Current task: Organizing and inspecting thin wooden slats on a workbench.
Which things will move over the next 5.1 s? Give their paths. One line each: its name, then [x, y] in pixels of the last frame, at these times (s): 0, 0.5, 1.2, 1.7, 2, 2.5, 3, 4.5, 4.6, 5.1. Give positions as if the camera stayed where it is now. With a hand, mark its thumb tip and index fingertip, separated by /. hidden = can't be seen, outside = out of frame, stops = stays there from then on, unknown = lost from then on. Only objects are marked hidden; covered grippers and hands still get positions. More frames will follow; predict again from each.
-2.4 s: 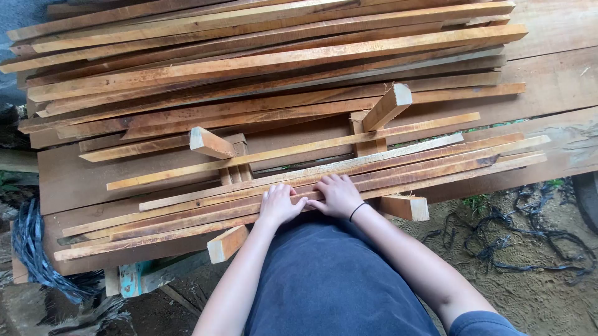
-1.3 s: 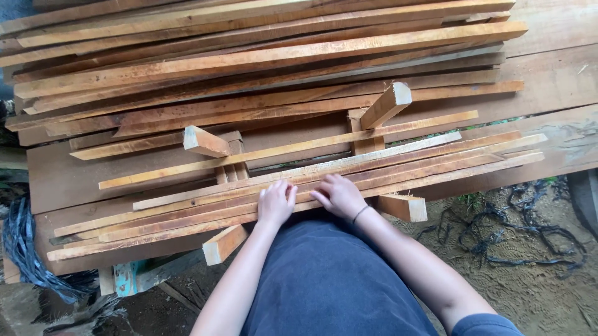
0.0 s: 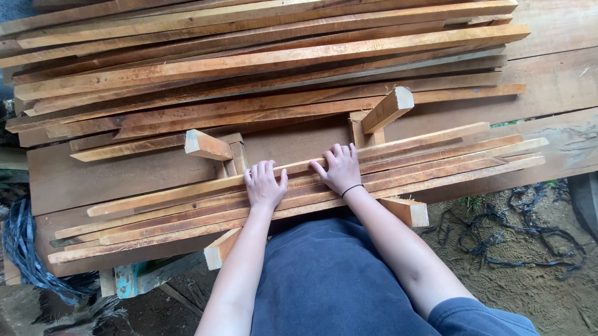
golden yellow wooden slat: [292, 168] [293, 174] [296, 192] [295, 191] [296, 191] [297, 189] [298, 194] stops
left hand: [283, 172]/[273, 164] [280, 173]/[276, 169] [277, 185]/[275, 193] [279, 187]/[277, 191] [282, 188]/[280, 189] [287, 191]/[283, 193] [282, 178]/[280, 178] [274, 178]/[272, 186] stops
right hand: [312, 165]/[324, 157] [315, 167]/[323, 161] [322, 175]/[332, 180] [318, 179]/[327, 180] [318, 183]/[323, 180] [320, 184]/[325, 183] [320, 169]/[326, 170] [315, 176]/[324, 171] [315, 175]/[324, 170] [315, 178]/[325, 175]

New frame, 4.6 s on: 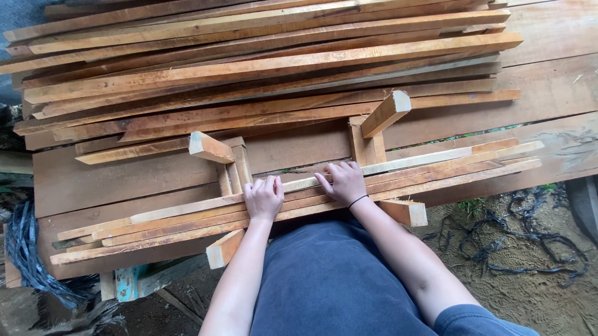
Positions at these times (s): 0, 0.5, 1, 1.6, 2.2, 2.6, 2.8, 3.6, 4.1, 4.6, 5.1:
golden yellow wooden slat: [301, 194] [301, 194] [301, 194] [301, 194] [298, 195] [296, 196] [295, 193] [288, 159] stops
short pale wooden slat: [302, 184] [301, 185] [301, 185] [304, 183] [300, 185] [300, 186] [300, 185] [291, 149] stops
long tapered wooden slat: [301, 212] [301, 212] [301, 212] [301, 212] [298, 211] [298, 212] [297, 210] [286, 176] [287, 178] [287, 177] [289, 181]
short reddish wooden slat: [304, 203] [304, 203] [304, 203] [304, 203] [301, 203] [301, 203] [300, 201] [291, 167] stops
left hand: [277, 179]/[275, 184] [278, 179]/[277, 185] [282, 187]/[277, 187] [293, 188]/[279, 184] [289, 198]/[280, 188] [279, 216]/[280, 220] [271, 213]/[280, 211] [281, 191]/[282, 184] [275, 202]/[267, 180] [272, 205]/[268, 181] [270, 193]/[268, 179]
right hand: [317, 175]/[326, 171] [317, 178]/[326, 176] [319, 183]/[324, 177] [309, 190]/[323, 175] [316, 214]/[318, 174] [328, 215]/[315, 175] [325, 214]/[315, 172] [315, 185]/[315, 153] [322, 191]/[322, 170] [322, 190]/[320, 170] [327, 180]/[322, 169]

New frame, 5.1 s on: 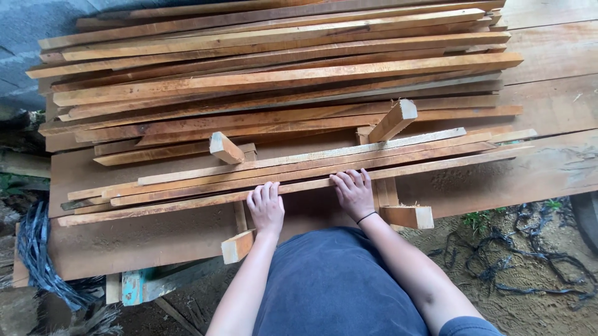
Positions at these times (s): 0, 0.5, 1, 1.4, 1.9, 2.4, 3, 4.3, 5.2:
long tapered wooden slat: [299, 186] [297, 214] [304, 214] stops
left hand: [279, 199]/[278, 184] [286, 225]/[286, 215] [296, 215]/[282, 217] [296, 215]/[283, 217] [297, 224]/[282, 212] [294, 226]/[287, 216] [305, 216]/[289, 220] [302, 217]/[290, 215] [296, 214]/[284, 193]
right hand: [335, 185]/[331, 174] [342, 211]/[339, 202] [332, 212]/[336, 206] [325, 212]/[338, 207] [331, 219]/[339, 202] [337, 219]/[340, 205] [324, 214]/[336, 209] [324, 218]/[333, 208] [324, 209]/[333, 181]

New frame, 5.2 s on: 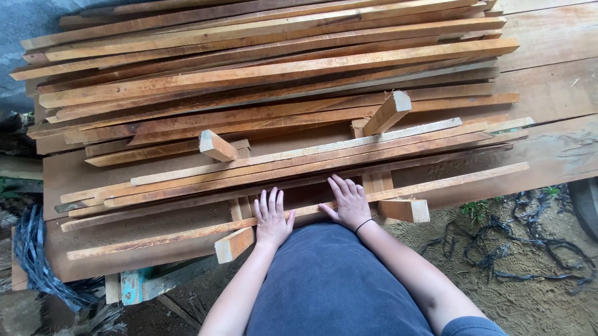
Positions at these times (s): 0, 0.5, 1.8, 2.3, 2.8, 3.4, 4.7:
short reddish wooden slat: [300, 169] [300, 169] [300, 169] [300, 169] [300, 169] [302, 188] [303, 193]
dark brown wooden slat: [292, 183] [295, 189] [298, 202] stops
left hand: [294, 212]/[280, 191] [293, 205]/[278, 188] [285, 198]/[279, 206] [284, 196]/[279, 208] [281, 194]/[271, 172] [282, 198]/[276, 195] [287, 195]/[274, 193]
right hand: [321, 206]/[329, 177] [324, 187]/[331, 175] [325, 191]/[336, 195] [321, 192]/[337, 198] [330, 174]/[328, 160] [328, 185]/[329, 179] [324, 186]/[333, 177]

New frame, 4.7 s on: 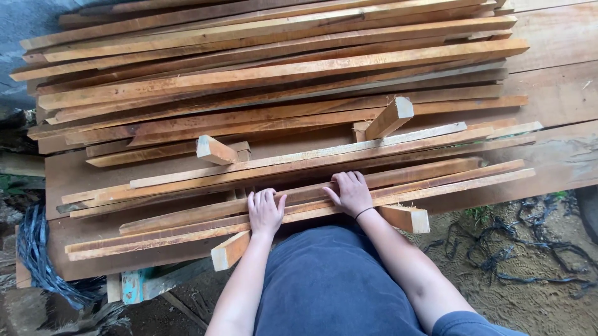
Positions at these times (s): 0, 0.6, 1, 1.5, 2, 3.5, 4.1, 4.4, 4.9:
left hand: [286, 196]/[274, 194] [279, 193]/[277, 193] [283, 194]/[274, 192] [283, 195]/[273, 197] [282, 194]/[272, 180] [288, 198]/[278, 186] [287, 185]/[275, 180] [286, 183]/[275, 180] [285, 182]/[277, 190]

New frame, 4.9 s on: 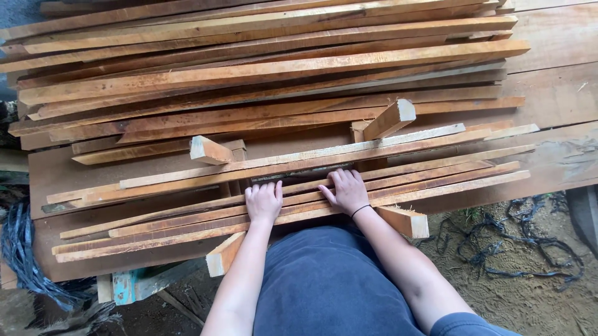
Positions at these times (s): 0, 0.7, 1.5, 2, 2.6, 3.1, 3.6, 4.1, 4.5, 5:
golden yellow wooden slat: [293, 165] [293, 165] [293, 165] [293, 168] [296, 217] [298, 212] [298, 210] [297, 207] [295, 213] [301, 211]
left hand: [281, 184]/[272, 192] [280, 188]/[273, 187] [280, 186]/[277, 166] [279, 179]/[277, 165] [288, 229]/[285, 217] [285, 226]/[285, 213] [283, 222]/[285, 210] [281, 220]/[283, 205] [284, 226]/[287, 212] [285, 225]/[282, 214]
right hand: [321, 188]/[329, 177] [320, 191]/[325, 175] [318, 177]/[317, 160] [317, 169]/[317, 158] [326, 221]/[326, 209] [323, 219]/[321, 206] [323, 215]/[319, 203] [324, 216]/[322, 199] [326, 219]/[322, 207] [311, 217]/[319, 207]

